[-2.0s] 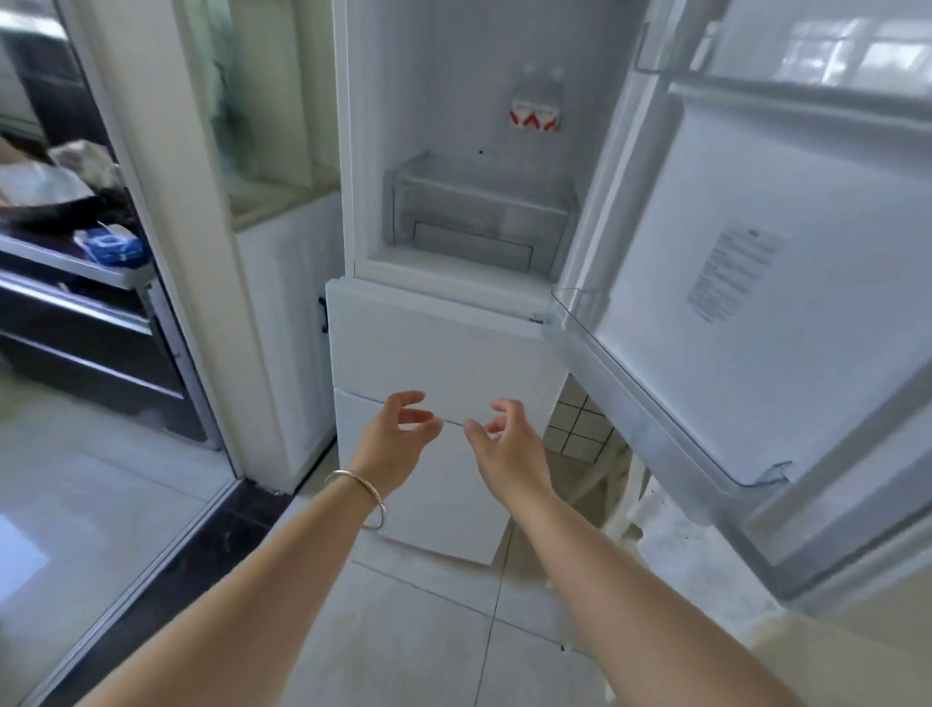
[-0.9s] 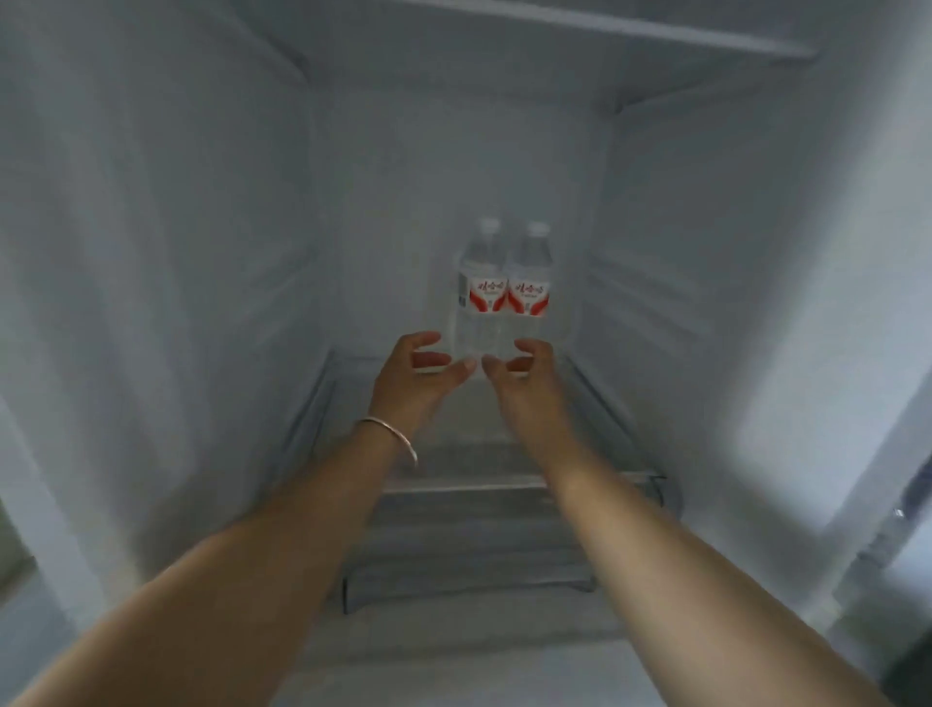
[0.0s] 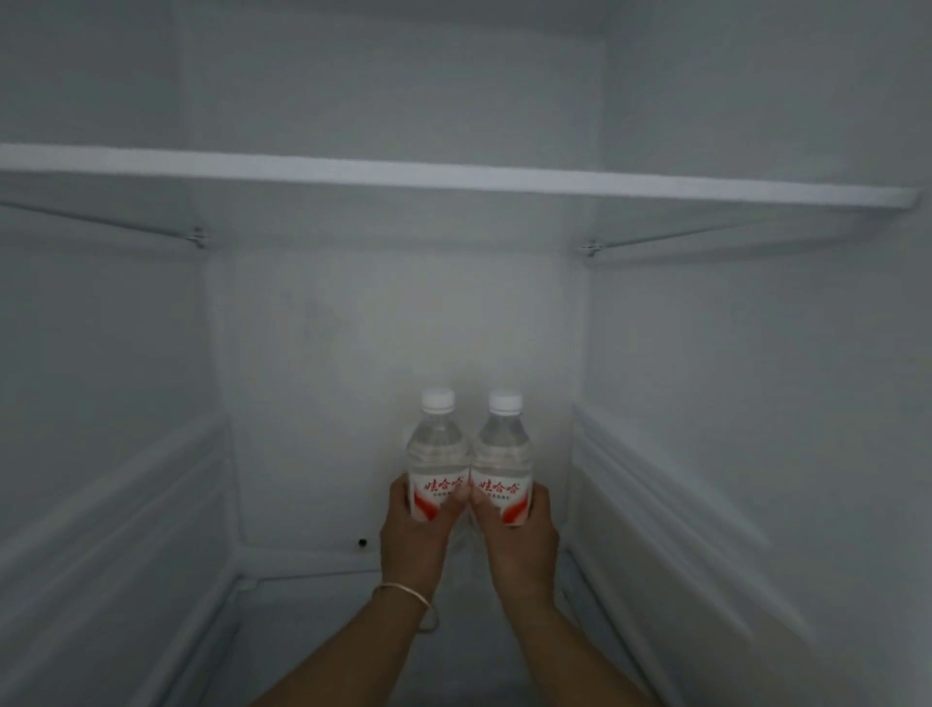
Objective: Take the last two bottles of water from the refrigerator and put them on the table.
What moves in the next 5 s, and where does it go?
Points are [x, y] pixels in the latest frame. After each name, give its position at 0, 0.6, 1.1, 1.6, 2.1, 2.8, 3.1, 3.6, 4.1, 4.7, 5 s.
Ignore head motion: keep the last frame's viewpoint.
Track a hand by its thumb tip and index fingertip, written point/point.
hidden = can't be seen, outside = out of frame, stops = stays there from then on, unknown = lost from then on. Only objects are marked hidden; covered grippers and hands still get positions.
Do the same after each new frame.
clear water bottle with red-white label: [438, 488] outside hidden hidden hidden hidden hidden hidden outside outside outside
clear water bottle with red-white label: [502, 491] outside hidden hidden hidden hidden hidden hidden outside outside outside
left hand: [475, 487]/[437, 474] outside/[426, 699] unknown
right hand: [468, 492]/[499, 486] outside unknown

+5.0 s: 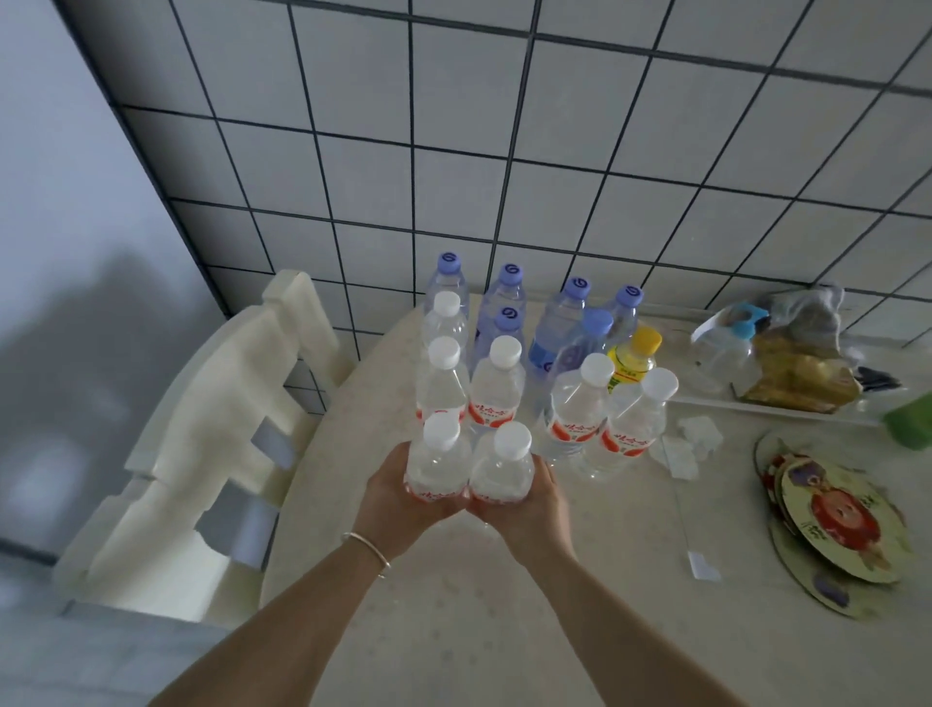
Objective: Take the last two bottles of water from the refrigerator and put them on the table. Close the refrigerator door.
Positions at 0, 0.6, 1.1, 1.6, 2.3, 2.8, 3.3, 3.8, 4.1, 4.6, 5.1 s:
left hand: [471, 502]/[435, 457] [477, 518]/[393, 434] outside unknown
right hand: [458, 503]/[502, 453] [504, 534]/[555, 491] outside unknown

